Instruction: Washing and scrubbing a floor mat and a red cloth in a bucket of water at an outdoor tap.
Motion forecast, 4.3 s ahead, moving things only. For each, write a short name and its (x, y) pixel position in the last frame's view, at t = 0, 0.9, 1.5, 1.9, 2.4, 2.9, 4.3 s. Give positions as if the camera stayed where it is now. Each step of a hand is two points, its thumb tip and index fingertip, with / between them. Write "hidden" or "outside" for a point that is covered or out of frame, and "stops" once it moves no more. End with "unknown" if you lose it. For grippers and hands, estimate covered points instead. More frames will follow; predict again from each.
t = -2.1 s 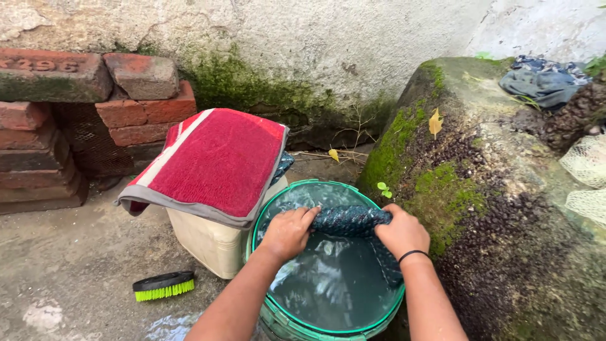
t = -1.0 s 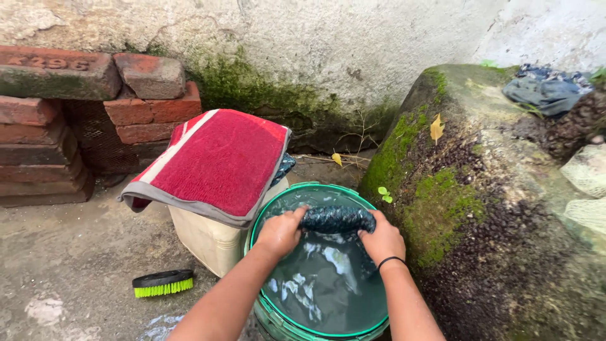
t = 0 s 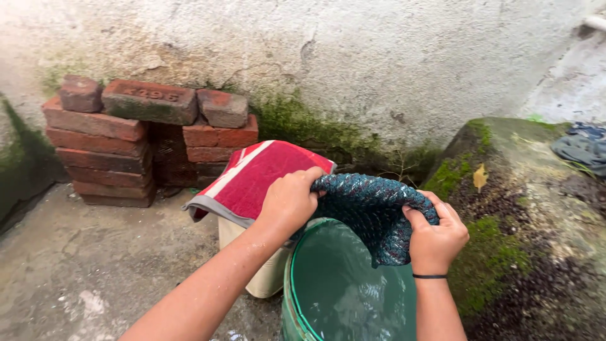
teal braided floor mat: (371, 207) (240, 192) (149, 264) (108, 313) outside outside outside
left hand: (317, 190)/(322, 180) (80, 196)/(90, 176) outside outside outside outside (177, 257)/(176, 244)
right hand: (409, 207)/(419, 195) (222, 204)/(225, 186) (94, 289)/(88, 260) (39, 336)/(48, 298) outside outside (178, 283)/(182, 266)

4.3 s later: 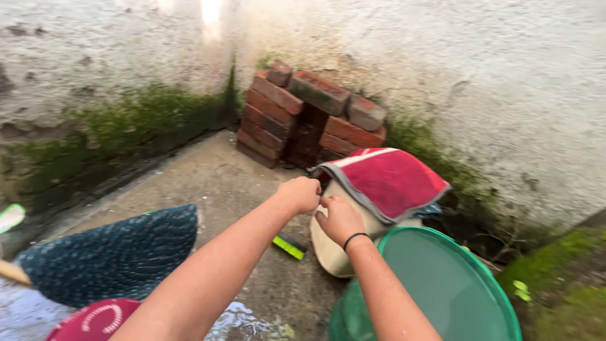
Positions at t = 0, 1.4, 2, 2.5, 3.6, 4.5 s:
red cloth with grey border: (386, 182) (402, 179) (389, 173) (299, 208) (278, 234) (311, 209)
left hand: (316, 200)/(316, 192) (394, 178)/(385, 171) (390, 169)/(384, 162) (329, 157)/(307, 159) (287, 161)/(293, 157) (292, 139)/(280, 138)
right hand: (315, 215)/(319, 207) (421, 190)/(457, 181) (396, 175)/(416, 162) (313, 171)/(315, 160) (296, 195)/(309, 187) (346, 210)/(358, 204)

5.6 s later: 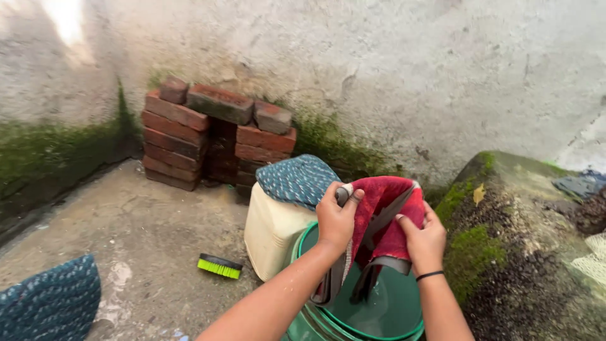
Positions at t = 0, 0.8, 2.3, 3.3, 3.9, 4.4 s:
red cloth with grey border: (377, 227) (350, 249) (350, 252) (357, 242) (352, 252) (354, 238)
left hand: (361, 189)/(347, 195) (342, 245)/(335, 234) (328, 261)/(329, 255) (341, 249)/(336, 237) (330, 262)/(327, 251) (333, 247)/(327, 234)
right hand: (400, 215)/(413, 197) (352, 266)/(366, 262) (365, 281)/(361, 267) (372, 262)/(381, 245) (372, 273)/(376, 259) (366, 260)/(381, 240)

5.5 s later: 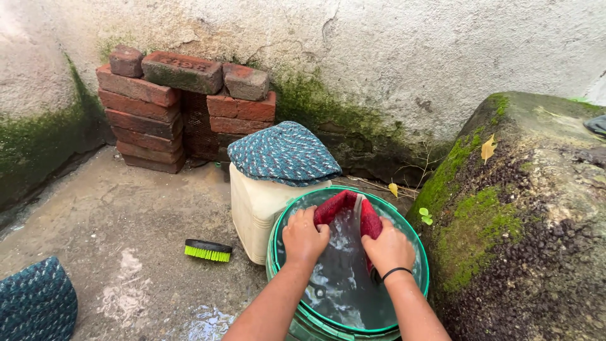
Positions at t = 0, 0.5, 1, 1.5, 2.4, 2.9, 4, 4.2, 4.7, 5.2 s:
red cloth with grey border: (348, 216) (346, 230) (346, 226) (345, 222) (352, 220) (350, 227) (341, 230) (336, 227) (337, 227) (344, 236)
left hand: (320, 226)/(314, 209) (321, 245)/(315, 233) (321, 238)/(315, 227) (324, 236)/(313, 219) (324, 231)/(319, 214) (327, 236)/(318, 221) (335, 211)/(345, 218) (329, 205)/(341, 211) (336, 209)/(340, 220) (345, 221)/(347, 232)
right hand: (366, 238)/(382, 219) (369, 260)/(379, 234) (361, 250)/(374, 226) (361, 254)/(377, 226) (369, 242)/(382, 221) (373, 259)/(385, 232) (346, 216)/(347, 224) (340, 214)/(340, 220) (347, 209)/(345, 216) (358, 212)/(355, 219)

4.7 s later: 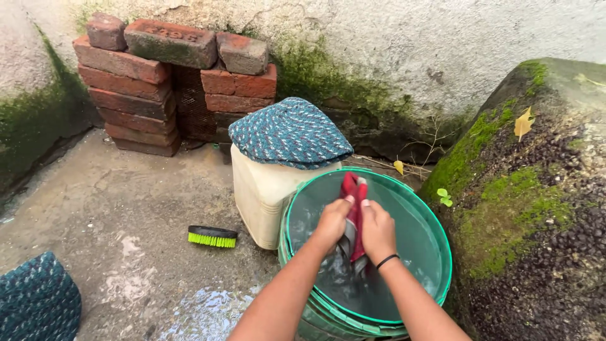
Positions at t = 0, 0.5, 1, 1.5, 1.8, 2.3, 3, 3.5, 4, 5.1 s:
red cloth with grey border: (354, 220) (360, 228) (354, 224) (351, 222) (347, 220) (357, 219) (359, 221) (362, 221) (369, 237) (357, 258)
left hand: (352, 200)/(356, 211) (361, 212)/(362, 223) (346, 202)/(350, 212) (344, 199)/(349, 210) (341, 201)/(345, 212) (350, 203)/(353, 215) (355, 203)/(361, 215) (356, 202)/(364, 213) (350, 217)/(324, 203) (352, 207)/(356, 210)
right hand: (366, 202)/(363, 208) (377, 204)/(372, 210) (357, 208)/(356, 214) (355, 217)/(358, 212) (356, 215)/(361, 206) (361, 213)/(366, 207) (367, 217)/(370, 211) (369, 217)/(372, 210) (385, 231)/(380, 230) (372, 205)/(379, 207)

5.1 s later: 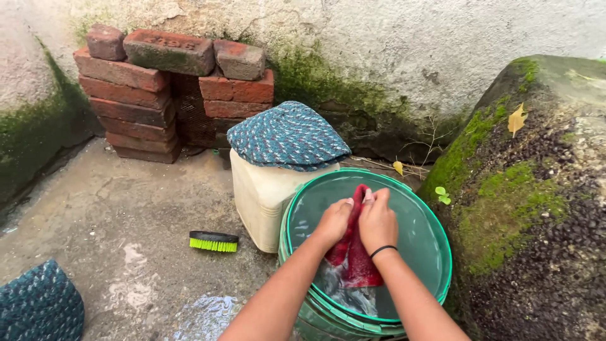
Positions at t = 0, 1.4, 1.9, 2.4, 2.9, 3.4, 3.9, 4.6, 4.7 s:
left hand: (349, 198)/(353, 202) (349, 200)/(354, 206) (346, 200)/(348, 208) (347, 199)/(348, 207) (352, 205)/(354, 212) (349, 206)/(351, 215) (341, 202)/(345, 207) (338, 199)/(335, 207) (338, 199)/(331, 207)
right hand: (366, 194)/(374, 196) (360, 200)/(368, 202) (353, 204)/(361, 205) (354, 204)/(361, 205) (363, 201)/(370, 204) (357, 204)/(365, 206) (350, 207)/(358, 206) (354, 228)/(369, 215) (359, 253)/(370, 235)

